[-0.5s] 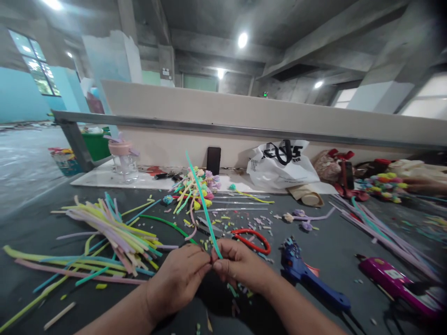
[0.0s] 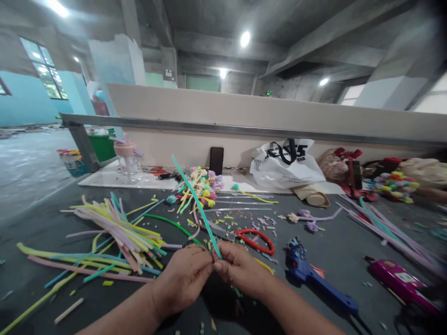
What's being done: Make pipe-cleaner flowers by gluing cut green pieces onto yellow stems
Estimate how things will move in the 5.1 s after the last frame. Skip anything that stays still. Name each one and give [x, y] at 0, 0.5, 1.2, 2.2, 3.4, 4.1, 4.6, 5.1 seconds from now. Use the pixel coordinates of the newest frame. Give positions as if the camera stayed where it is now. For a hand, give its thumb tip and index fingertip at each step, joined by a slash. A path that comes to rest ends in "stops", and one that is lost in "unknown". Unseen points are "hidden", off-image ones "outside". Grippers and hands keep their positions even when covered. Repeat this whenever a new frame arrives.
teal pipe cleaner: [198, 207] [191, 220] [190, 216] [167, 239] [159, 241] [155, 241] [142, 239] [138, 237]
red and yellow scissors: [239, 239] [239, 239] [239, 239] [238, 248] [238, 243] [253, 220] [253, 221] [267, 239]
left hand: [212, 266]/[214, 279] [218, 280]/[216, 297] [211, 266]/[221, 266] [191, 245]/[204, 238] [195, 244]/[203, 242] [199, 253]/[206, 251] [182, 233]/[192, 227] [178, 227]/[187, 221]
right hand: [214, 266]/[220, 269] [228, 282]/[226, 278] [220, 266]/[225, 270] [249, 242]/[246, 237] [250, 237]/[245, 239] [251, 211]/[247, 210] [263, 219]/[240, 223] unknown

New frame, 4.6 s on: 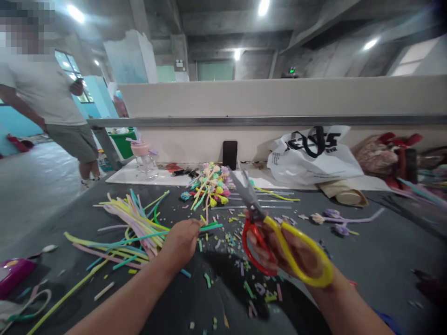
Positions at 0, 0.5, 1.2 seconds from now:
red and yellow scissors: [269, 228] [286, 249] [310, 278]
dark green pipe cleaner: [199, 230] [196, 224] [188, 246]
left hand: [196, 232]/[205, 225] [191, 226]/[200, 220] [192, 222]/[197, 214]

